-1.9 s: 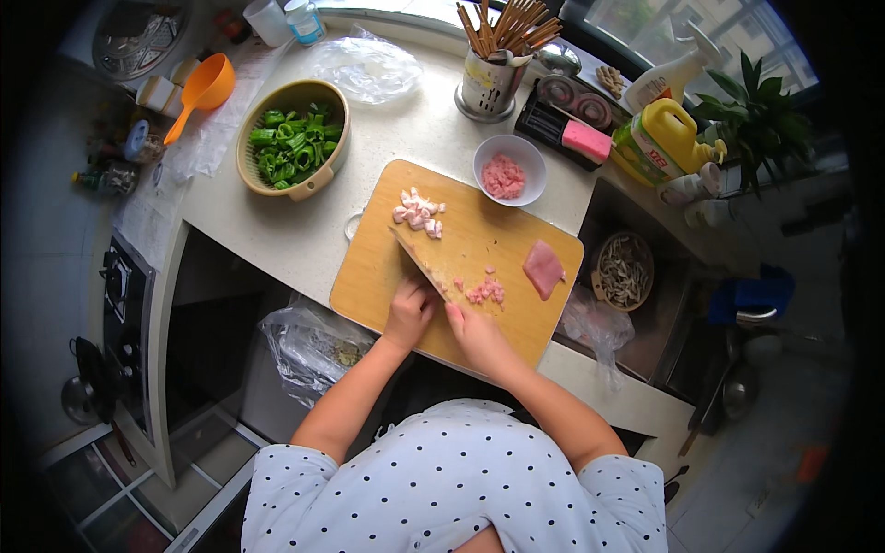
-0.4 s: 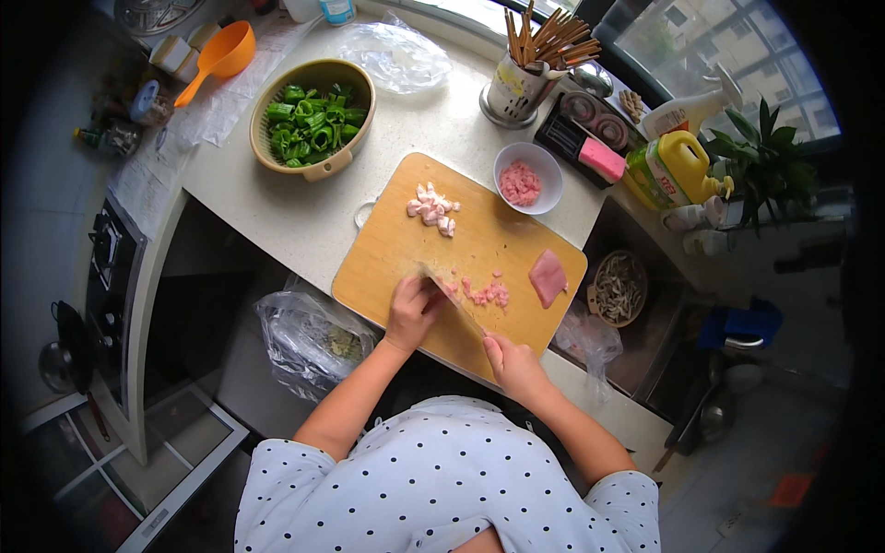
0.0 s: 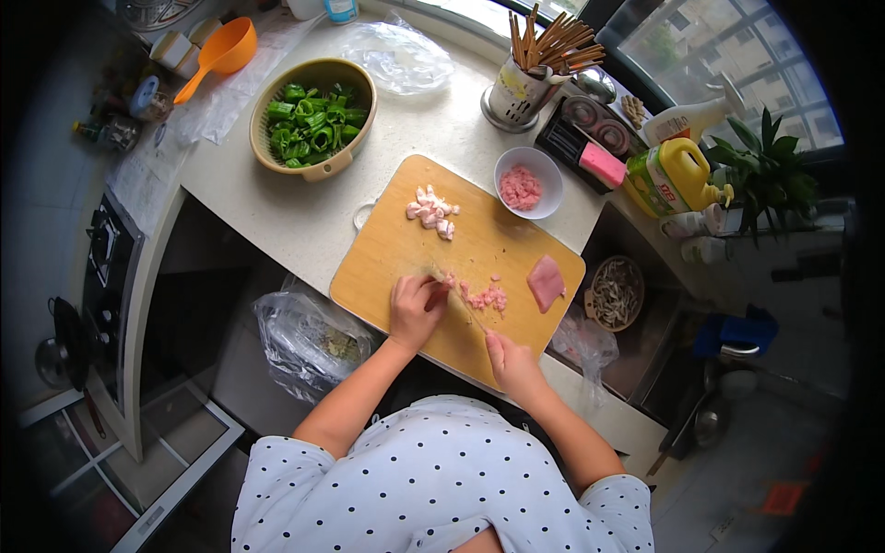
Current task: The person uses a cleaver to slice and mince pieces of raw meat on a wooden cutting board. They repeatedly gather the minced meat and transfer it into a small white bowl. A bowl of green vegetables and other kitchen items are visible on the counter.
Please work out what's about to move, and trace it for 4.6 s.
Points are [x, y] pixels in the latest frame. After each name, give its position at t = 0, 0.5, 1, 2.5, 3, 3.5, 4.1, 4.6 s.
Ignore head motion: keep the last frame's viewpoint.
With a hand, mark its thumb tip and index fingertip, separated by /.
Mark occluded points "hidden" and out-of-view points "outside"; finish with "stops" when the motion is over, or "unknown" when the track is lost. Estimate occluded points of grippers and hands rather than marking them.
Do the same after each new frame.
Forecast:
steel cleaver: [462, 304] [458, 275] [413, 267] [479, 295] [478, 295] [461, 302] [472, 317] [447, 276]
chopped pink raw meat: [478, 294] [478, 294] [478, 294] [447, 286] [446, 288] [481, 295] stops
right hand: [487, 338]/[485, 332] [483, 318]/[479, 323] [441, 312]/[446, 313] [508, 341]/[503, 356] [506, 340]/[503, 356] [493, 347]/[491, 344] [498, 353]/[493, 348] [469, 316]/[468, 323]

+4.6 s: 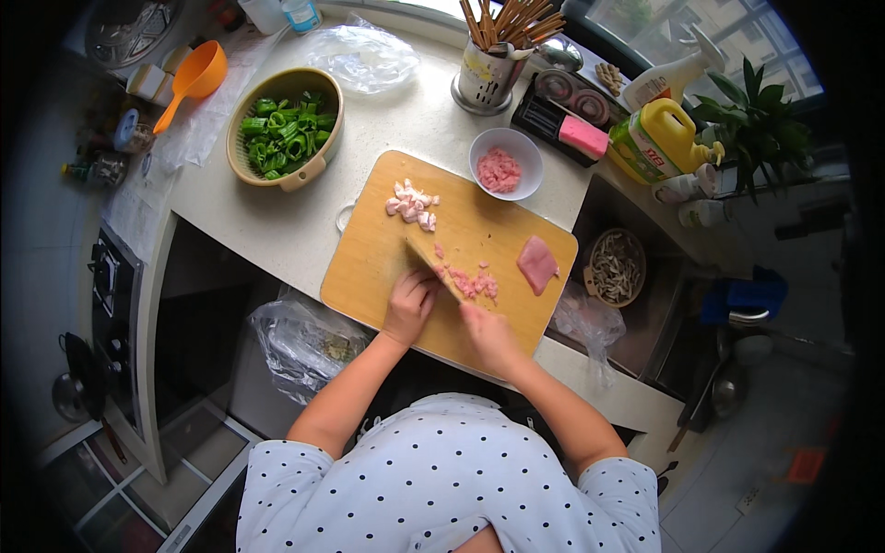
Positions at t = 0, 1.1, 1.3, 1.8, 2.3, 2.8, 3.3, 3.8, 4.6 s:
steel cleaver: [434, 268] [481, 267] [471, 282] [447, 272] [466, 274] [462, 276] [450, 297] [452, 270] [460, 282]
left hand: [431, 290]/[433, 280] [438, 267]/[445, 255] [433, 283]/[439, 273] [439, 281]/[441, 277] [405, 309]/[400, 299] [431, 290]/[428, 276] [432, 289]/[432, 278] stops
right hand: [460, 306]/[462, 313] [506, 312]/[501, 338] [497, 329]/[494, 339] [474, 315]/[472, 319] [492, 319]/[488, 321] [489, 323]/[486, 321] [480, 341]/[478, 339] [481, 312]/[477, 320] [488, 326]/[484, 336]

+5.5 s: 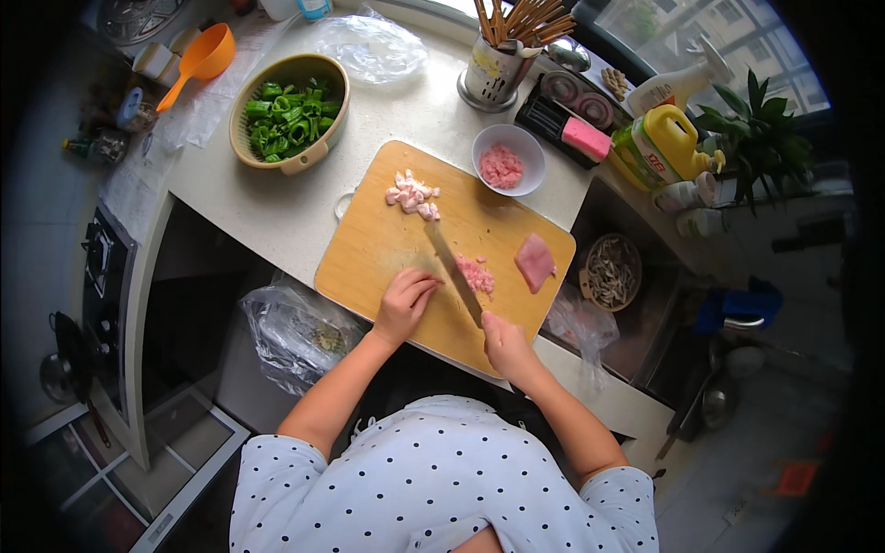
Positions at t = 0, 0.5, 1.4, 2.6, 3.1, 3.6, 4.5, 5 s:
steel cleaver: [455, 272] [435, 251] [430, 271] [438, 266] [439, 290] [460, 268] [460, 275] [447, 287]
right hand: [482, 315]/[479, 331] [463, 295]/[460, 305] [457, 313]/[457, 325] [465, 304]/[463, 318] [467, 332]/[467, 342] [486, 312]/[485, 328] [485, 316]/[482, 330] [479, 329]/[475, 337]

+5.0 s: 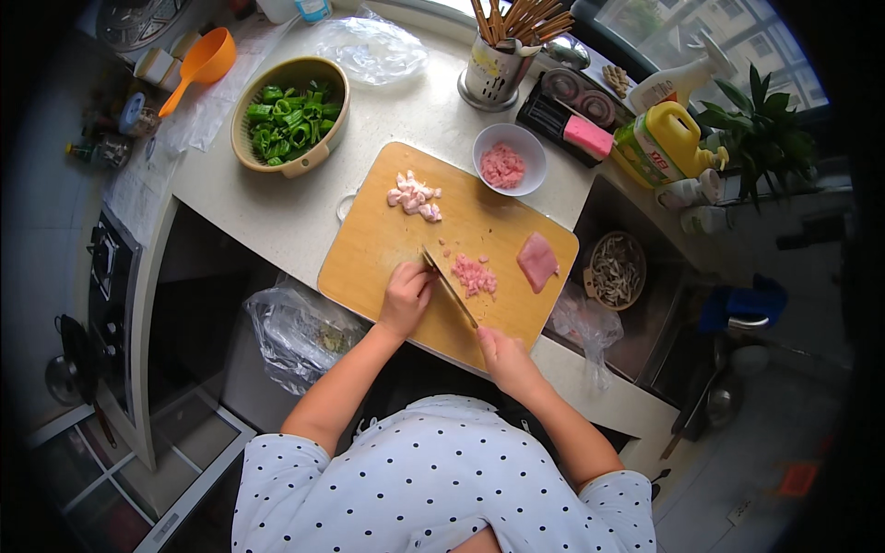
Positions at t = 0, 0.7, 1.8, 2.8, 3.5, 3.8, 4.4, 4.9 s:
steel cleaver: [449, 288] [454, 288] [431, 250] [431, 285] [448, 284] [416, 249] [430, 279] [467, 276]
right hand: [481, 329]/[478, 337] [484, 332]/[482, 337] [460, 296]/[460, 305] [455, 328]/[458, 325] [480, 328]/[477, 333] [448, 298]/[450, 308] [458, 321]/[459, 325] [491, 322]/[487, 341]

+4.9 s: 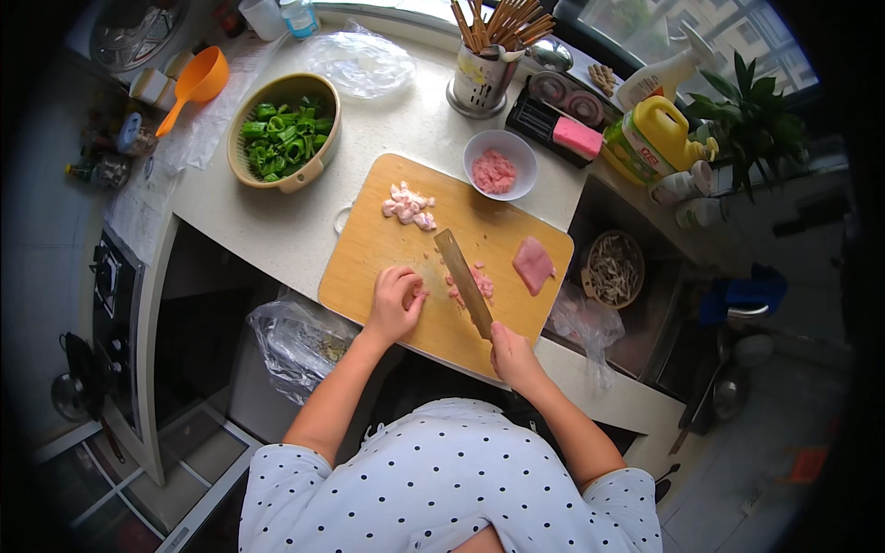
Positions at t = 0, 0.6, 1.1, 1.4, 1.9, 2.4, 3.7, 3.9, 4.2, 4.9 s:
steel cleaver: [463, 282] [438, 295] [438, 300] [420, 269] [449, 288] [452, 295] [434, 288] [424, 273] [423, 248] [429, 282]
left hand: [422, 291]/[418, 282] [419, 290]/[421, 284] [417, 294]/[420, 285] [411, 296]/[416, 283] [416, 291]/[416, 277] [427, 294]/[430, 287] [421, 295]/[423, 287] [425, 296]/[430, 289] [434, 299]/[433, 292] [428, 305]/[432, 295]
right hand: [489, 326]/[487, 345] [466, 335]/[464, 336] [471, 334]/[470, 343] [452, 309]/[452, 321] [479, 330]/[479, 344] [482, 339]/[479, 345] [462, 327]/[463, 333] [451, 315]/[451, 320] [450, 285]/[448, 294] [453, 321]/[454, 332]

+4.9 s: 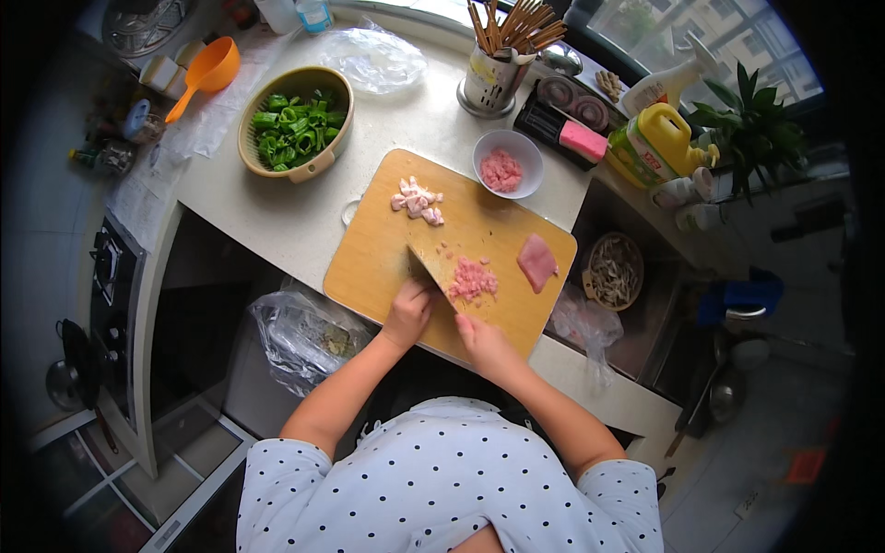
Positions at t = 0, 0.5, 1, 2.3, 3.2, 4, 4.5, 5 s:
steel cleaver: [434, 276] [449, 290] [440, 269] [466, 304] [455, 331] [472, 320] [477, 306] [523, 314]
left hand: [432, 299]/[437, 290] [426, 301]/[433, 294] [430, 298]/[434, 292] [405, 283]/[416, 272] [458, 293]/[491, 283] [406, 260]/[434, 237] [430, 254]/[443, 231] [448, 284]/[453, 266]
right hand: [458, 315]/[458, 327] [481, 331]/[479, 342] [464, 307]/[460, 316] [495, 345]/[509, 321] [482, 364]/[494, 342] [512, 362]/[519, 336] [506, 351]/[507, 324] [526, 355]/[521, 361]

